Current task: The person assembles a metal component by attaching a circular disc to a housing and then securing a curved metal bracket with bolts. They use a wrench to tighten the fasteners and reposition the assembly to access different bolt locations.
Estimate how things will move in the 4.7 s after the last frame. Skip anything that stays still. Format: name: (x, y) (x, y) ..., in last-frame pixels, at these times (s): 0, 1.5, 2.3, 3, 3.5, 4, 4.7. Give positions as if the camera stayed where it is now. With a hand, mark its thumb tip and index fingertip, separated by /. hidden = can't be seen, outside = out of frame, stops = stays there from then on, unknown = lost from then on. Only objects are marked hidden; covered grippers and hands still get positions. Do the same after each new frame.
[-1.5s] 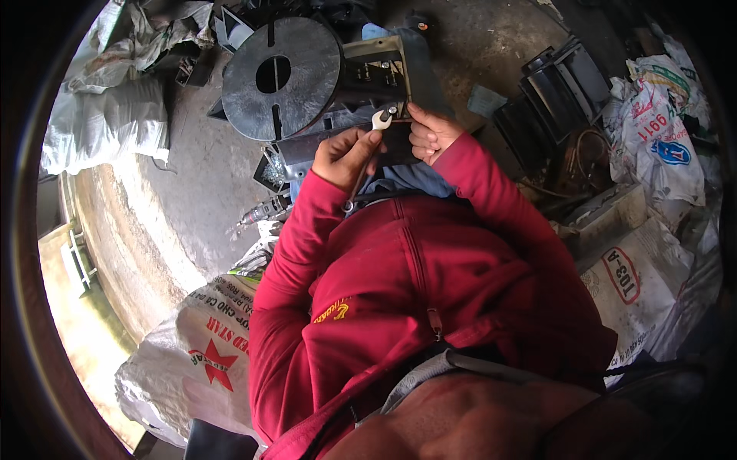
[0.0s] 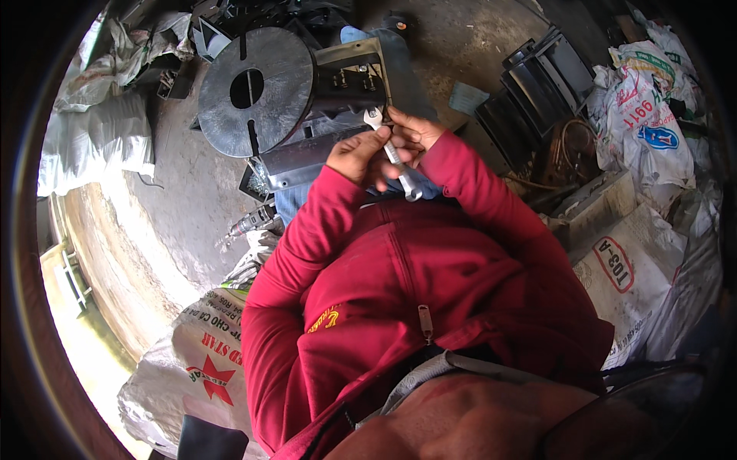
black metal housing with round slotted disc: (302, 109) (306, 111) (307, 121) (326, 101) (326, 101) (368, 109) (372, 119)
silver combination wrench: (393, 154) (348, 162) (209, 297) (317, 201) (235, 175) (290, 136) (297, 131)
left hand: (382, 127)/(398, 143) (356, 148)/(366, 160) (182, 455)/(190, 446) (313, 206)/(312, 183) (247, 176)/(247, 176) (290, 136)/(291, 138) (295, 135)/(297, 138)
right hand: (395, 109)/(394, 131) (396, 108)/(386, 119) (342, 116)/(359, 131) (298, 144)/(287, 177) (302, 165)/(288, 177) (355, 158)/(360, 167) (385, 137)/(359, 164)

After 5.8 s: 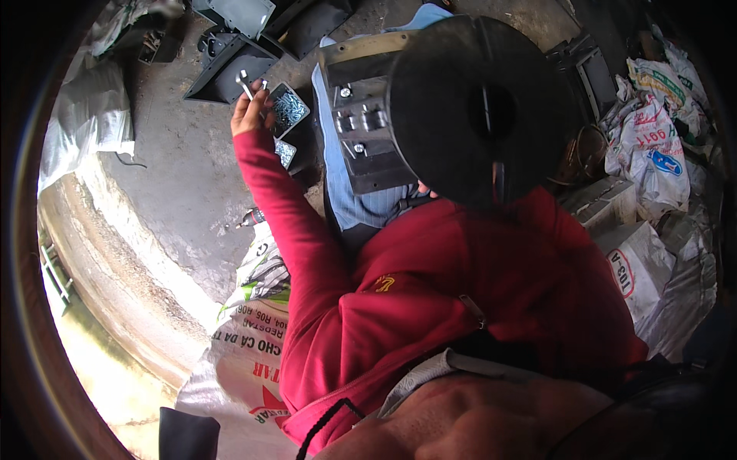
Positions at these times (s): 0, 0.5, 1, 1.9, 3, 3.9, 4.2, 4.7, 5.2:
black metal housing with round slotted disc: (426, 115) (441, 109) (441, 109) (439, 102) (439, 102) (423, 112) (414, 105) (425, 103) (421, 104)
silver combination wrench: (252, 98) (394, 202) (396, 192) (394, 186) hidden hidden hidden (434, 197) (434, 197)
black rod-shaped socket wrench: (462, 231) (462, 231) (462, 231) (462, 231) (465, 204) hidden hidden (441, 181) (455, 200)
small silver bolt: (264, 86) (457, 199) (476, 155) (452, 135) (448, 133) (435, 129) (428, 126) (433, 127) (459, 139)
left hand: (259, 92)/(259, 86) (435, 201)/(422, 193) (411, 192)/(422, 189) (410, 195)/(416, 186) (405, 168)/(430, 139) (421, 196)/(427, 182) (425, 212)/(422, 198) (381, 180)/(397, 148) (385, 190)/(397, 163)
right hand: (437, 177)/(419, 172) (450, 203)/(443, 189) (467, 151)/(468, 140) (443, 129)/(457, 123) (435, 130)/(443, 122) (428, 129)/(431, 114) (423, 128)/(427, 114) (426, 128)/(429, 116) (482, 154)/(514, 138)

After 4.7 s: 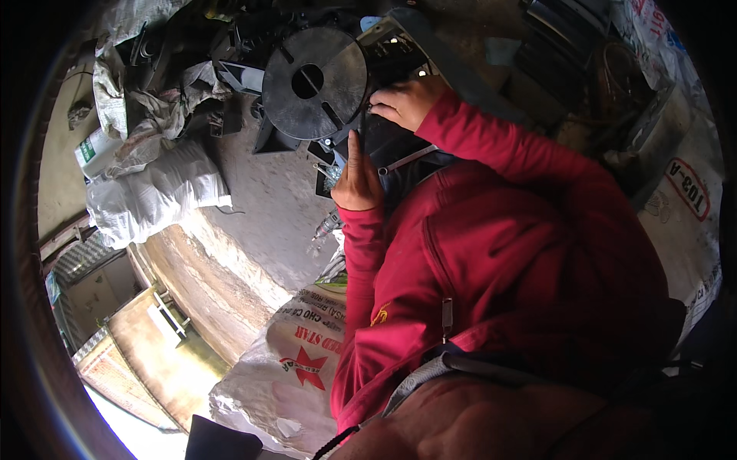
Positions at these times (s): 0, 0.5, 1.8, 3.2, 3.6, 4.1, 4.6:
black metal housing with round slotted disc: (346, 94) (342, 97) (354, 103) (379, 87) (381, 49) (392, 69) (369, 77)
black rod-shaped socket wrench: (360, 138) (353, 146) (366, 132) hidden (352, 84) (345, 144) (276, 144)
left hand: (361, 161)/(347, 132) (353, 164)/(338, 141) (361, 160)/(350, 134) (338, 72)/(337, 71) (377, 81)/(378, 93) (364, 139)/(362, 133) (294, 132)/(293, 125)
right hand: (370, 110)/(373, 100) (410, 105)/(411, 77) (414, 97)/(380, 46) (417, 99)/(407, 108) (392, 12)/(392, 25) (376, 18)/(382, 20) (453, 142)/(449, 153)

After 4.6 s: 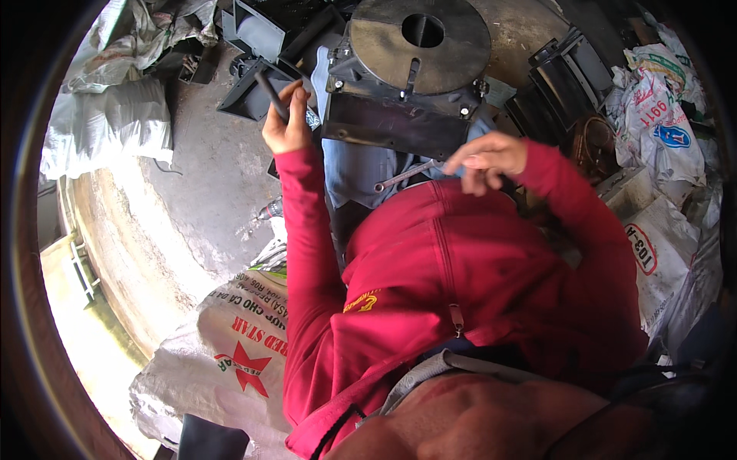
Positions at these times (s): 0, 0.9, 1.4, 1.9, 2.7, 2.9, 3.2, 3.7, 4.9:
black metal housing with round slotted disc: (409, 69) (404, 62) (399, 65) (392, 64) stops
black rod-shaped socket wrench: (274, 98) (367, 123) (368, 120) (378, 106) (371, 114) (393, 114) (377, 110) (365, 119) (384, 103)
left hand: (299, 92)/(299, 85) (366, 141)/(350, 103) (381, 123)/(370, 97) (387, 98)/(385, 85) (365, 127)/(363, 98) (381, 127)/(392, 100) (372, 116)/(375, 87) (364, 133)/(364, 98) (395, 99)/(379, 80)
right hand: (467, 160)/(452, 168) (420, 89)/(403, 95) (414, 91)/(395, 94) (410, 89)/(388, 93) (404, 90)/(386, 96) (401, 93)/(386, 96) (409, 86)/(391, 92) stops

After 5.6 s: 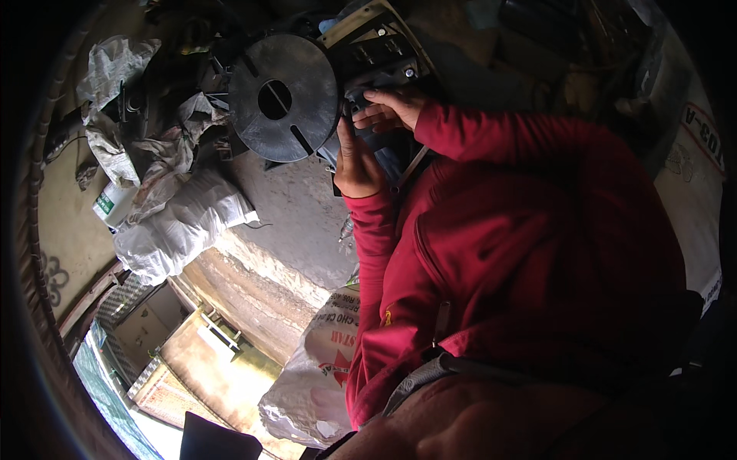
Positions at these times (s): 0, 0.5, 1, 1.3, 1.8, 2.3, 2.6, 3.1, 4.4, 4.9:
black metal housing with round slotted disc: (320, 95) (321, 95) (321, 93) (321, 91) (320, 97) (322, 94) (319, 94) (322, 92) (318, 90) (327, 81)
black rod-shaped socket wrench: (350, 129) (332, 154) (344, 139) (340, 140) (351, 127) (344, 137) (349, 125) (330, 157) (346, 129) (335, 132)
left hand: (352, 143)/(335, 121) (347, 151)/(324, 129) (352, 152)/(327, 130) (348, 147)/(321, 126) (357, 140)/(333, 119) (351, 142)/(324, 121) (356, 139)/(333, 117) (345, 144)/(314, 127) (354, 140)/(331, 117) (344, 142)/(316, 122)
right hand: (363, 91)/(356, 101) (365, 90)/(356, 99) (367, 90)/(357, 99) (365, 87)/(355, 95) (365, 91)/(356, 101) (365, 87)/(354, 101) (363, 88)/(354, 100) (366, 87)/(357, 101) (365, 87)/(357, 99) (372, 78)/(365, 90)

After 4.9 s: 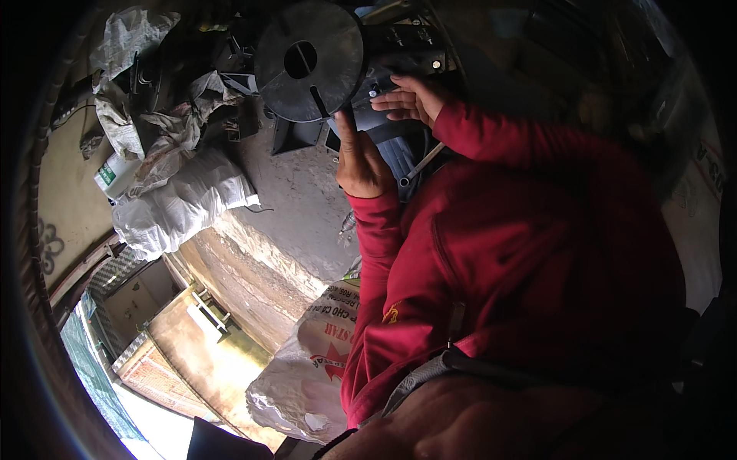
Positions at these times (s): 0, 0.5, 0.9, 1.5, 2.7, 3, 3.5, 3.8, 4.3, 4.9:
black rod-shaped socket wrench: (350, 124) (364, 108) (358, 105) (338, 133) (359, 114) (359, 108) (360, 106) (351, 129) (359, 111) (367, 109)
left hand: (358, 136)/(332, 112) (374, 91)/(361, 96) (366, 92)/(350, 94) (347, 135)/(328, 109) (362, 126)/(342, 103) (373, 99)/(351, 94) (368, 95)/(347, 90) (366, 140)/(340, 116) (362, 123)/(348, 97) (369, 125)/(352, 100)

